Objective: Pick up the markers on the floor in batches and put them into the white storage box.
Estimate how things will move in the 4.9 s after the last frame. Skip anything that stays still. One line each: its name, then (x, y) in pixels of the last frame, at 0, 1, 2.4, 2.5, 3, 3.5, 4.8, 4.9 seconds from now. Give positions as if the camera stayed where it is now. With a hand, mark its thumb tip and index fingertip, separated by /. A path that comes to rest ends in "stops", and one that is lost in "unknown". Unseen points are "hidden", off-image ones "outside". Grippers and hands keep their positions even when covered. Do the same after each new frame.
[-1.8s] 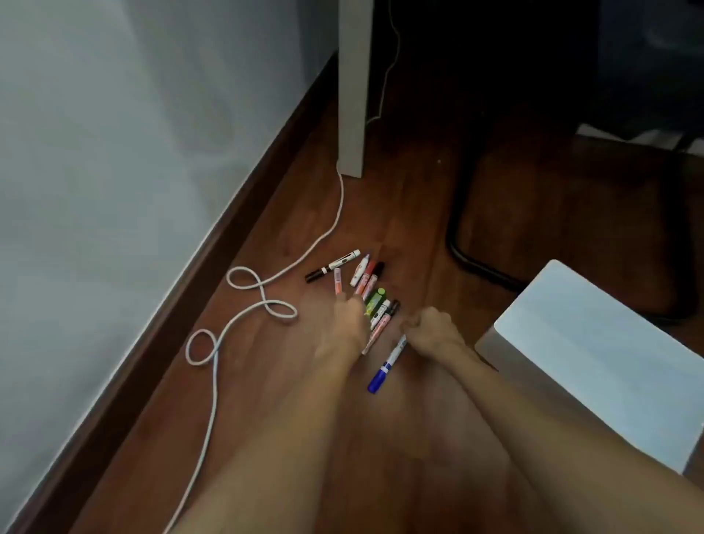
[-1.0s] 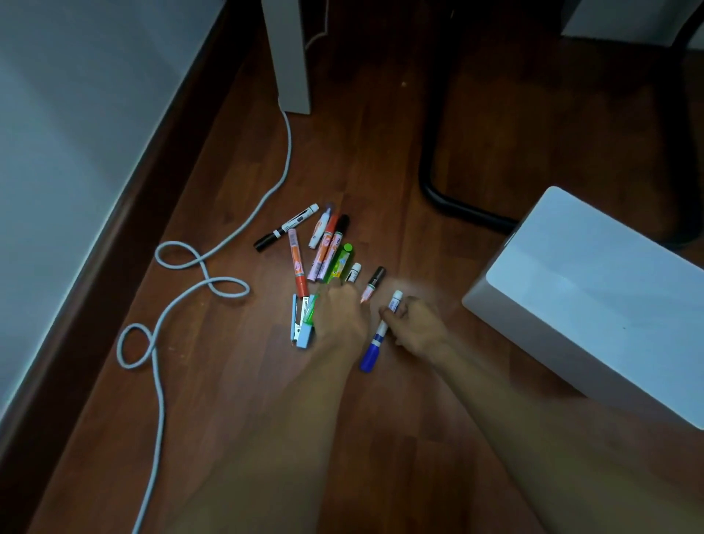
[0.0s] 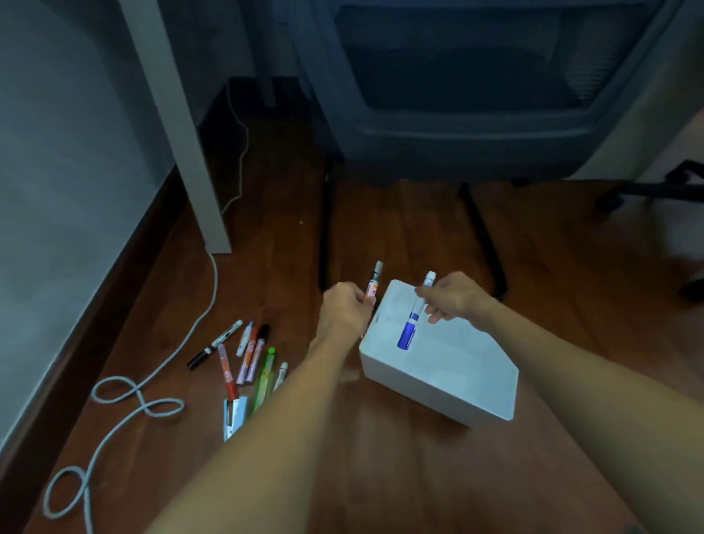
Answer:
orange marker with black cap: (372, 288) (428, 358) stops
white marker with black cap: (279, 379) hidden (308, 394) (316, 392) (323, 392) (323, 327) (437, 355) (434, 354)
flat green stationery pack: (264, 380) (264, 380) (264, 380) (267, 375) (283, 386) (283, 333) (427, 352) (427, 356)
left hand: (373, 294)/(368, 303) (340, 299)/(342, 300) (271, 395)/(252, 392) (268, 395)/(249, 389) (286, 389)/(263, 388) (286, 338)/(273, 340) (435, 346)/(410, 346) (434, 340)/(414, 342)
right hand: (418, 289)/(425, 306) (398, 302)/(393, 322) (282, 389)/(297, 389) (289, 389)/(305, 392) (307, 390)/(316, 399) (307, 325)/(319, 329) (447, 347)/(455, 362) (446, 344)/(455, 359)

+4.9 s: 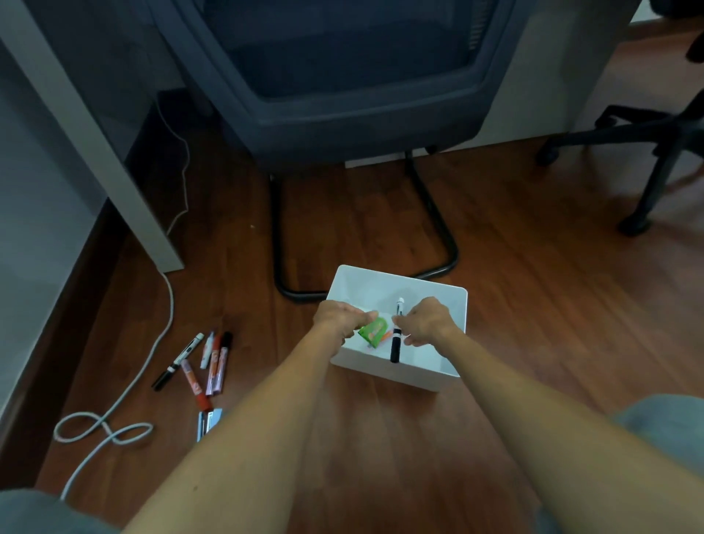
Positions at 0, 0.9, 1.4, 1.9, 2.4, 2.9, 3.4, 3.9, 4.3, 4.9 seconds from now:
white marker with black cap: (397, 329) (387, 314) stops
light blue stapler: (208, 422) (208, 422) (208, 422) (215, 420) (226, 400) (241, 317) (352, 291) (368, 315) (361, 331) (361, 331)
pink-orange marker with black cap: (222, 362) (222, 362) (222, 362) (224, 360) (251, 352) (282, 284) (376, 282) (389, 323) (371, 321) (371, 321)
left hand: (380, 314)/(364, 320) (187, 338)/(183, 348) (201, 417)/(184, 425) (225, 428)/(199, 439) (232, 405)/(225, 420) (237, 317)/(235, 335) (356, 293)/(343, 306) (373, 319)/(352, 335) (304, 285)/(298, 294) (144, 323)/(145, 335)
right hand: (395, 316)/(407, 329) (223, 312)/(229, 329) (221, 389)/(234, 399) (208, 384)/(231, 378) (235, 373)/(254, 377) (271, 300)/(278, 314) (370, 293)/(376, 308) (379, 329)/(392, 337) (362, 291)/(366, 316) (200, 317)/(204, 332)

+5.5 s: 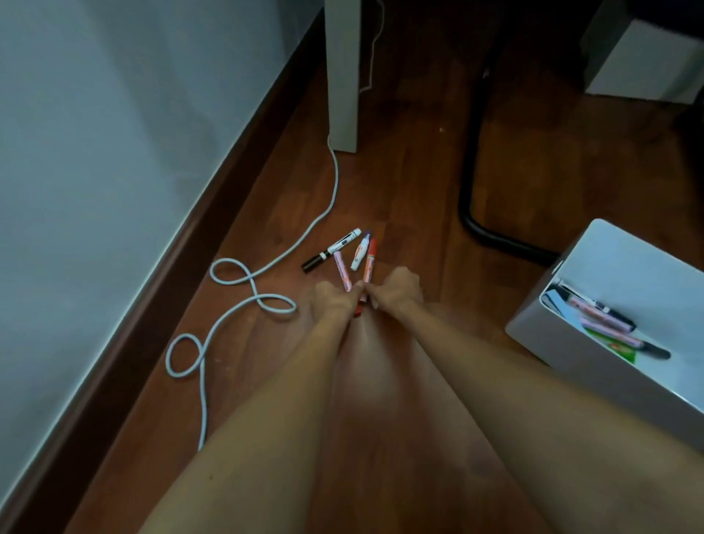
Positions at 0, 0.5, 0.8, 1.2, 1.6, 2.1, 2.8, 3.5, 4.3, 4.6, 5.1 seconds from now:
marker with red cap: (347, 282) (352, 275) (405, 220) (545, 208) (619, 272) (551, 304) (551, 304) (551, 304) (551, 304) (551, 304) hidden
marker with red cap: (368, 269) (403, 273) (450, 234) (585, 217) (651, 281) (588, 328) stops
white marker with black cap: (331, 250) (331, 250) (331, 250) (331, 250) (331, 250) (331, 250) (331, 250) (344, 254) (593, 202) (672, 260) (641, 344)
white correction pen with purple tip: (360, 252) (360, 252) (360, 252) (360, 252) (360, 252) (360, 252) (360, 252) (369, 250) (605, 210) (681, 286) (663, 349)
left hand: (360, 278)/(346, 300) (364, 287)/(348, 293) (420, 230)/(399, 238) (574, 221)/(542, 227) (662, 296)/(620, 288) (582, 228)/(560, 248) (326, 245)/(323, 249) (341, 269)/(328, 278) (581, 228)/(571, 235) (652, 281)/(630, 288) (658, 295)/(644, 302)
right hand: (354, 280)/(375, 297) (404, 288)/(417, 291) (447, 251)/(452, 263) (597, 235)/(602, 248) (674, 305)/(677, 317) (650, 235)/(637, 265) (383, 255)/(388, 262) (365, 260)/(373, 266) (593, 220)/(602, 236) (659, 296)/(666, 318) outside

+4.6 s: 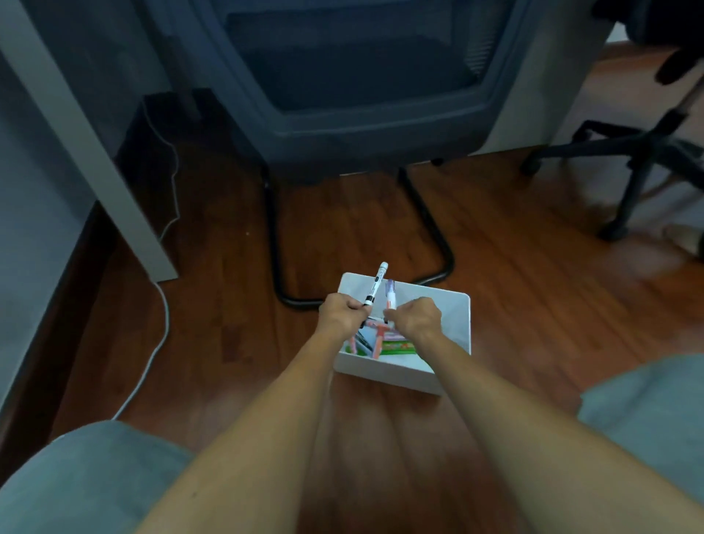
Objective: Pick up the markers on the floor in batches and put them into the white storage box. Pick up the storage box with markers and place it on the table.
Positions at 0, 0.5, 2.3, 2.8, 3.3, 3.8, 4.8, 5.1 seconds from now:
orange marker with black cap: hidden hidden (511, 96) hidden hidden hidden outside outside
white marker with black cap: (385, 321) (385, 321) (357, 105) hidden hidden hidden outside outside
flat green stationery pack: (389, 347) (389, 347) (409, 123) hidden hidden hidden outside outside
light blue stapler: (362, 342) hidden (289, 141) hidden hidden hidden outside outside
pink-orange marker with black cap: hidden hidden (328, 72) hidden hidden hidden outside outside
marker with red cap: (352, 345) hidden (229, 108) hidden hidden hidden outside outside
marker with red cap: (378, 341) (378, 341) (363, 119) hidden hidden hidden outside outside
white marker with black cap: (374, 290) (391, 344) outside hidden hidden hidden outside outside
white correction pen with purple tip: (392, 299) (401, 341) outside hidden hidden hidden outside outside
white storage box: (401, 331) (401, 331) (429, 55) hidden hidden hidden outside outside
left hand: (369, 307)/(365, 314) (384, 310)/(383, 316) outside unknown
right hand: (382, 311)/(394, 321) (435, 308)/(431, 310) outside unknown

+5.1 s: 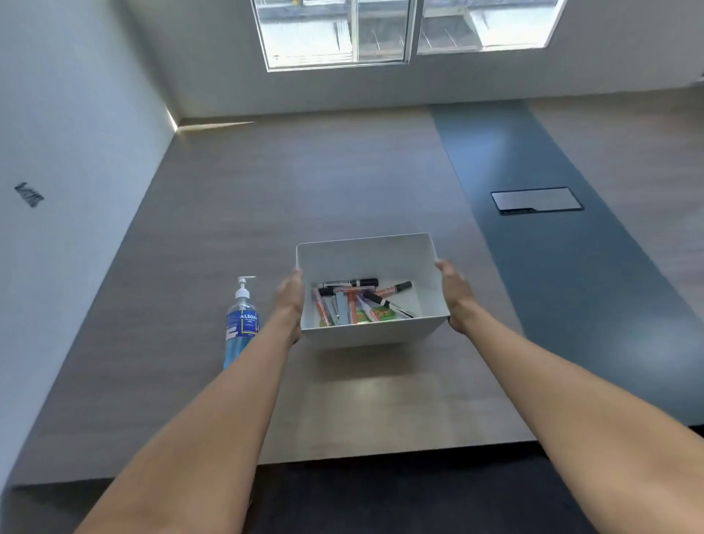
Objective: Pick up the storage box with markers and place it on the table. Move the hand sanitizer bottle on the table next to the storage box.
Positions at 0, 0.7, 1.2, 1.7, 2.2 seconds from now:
left hand: (300, 265)/(311, 276) (304, 248)/(288, 241) (203, 248)/(184, 237) (204, 305)/(200, 307) (234, 317)/(229, 313)
right hand: (436, 261)/(423, 271) (406, 245)/(419, 226) (284, 242)/(294, 215) (242, 301)/(258, 305) (242, 315)/(248, 316)

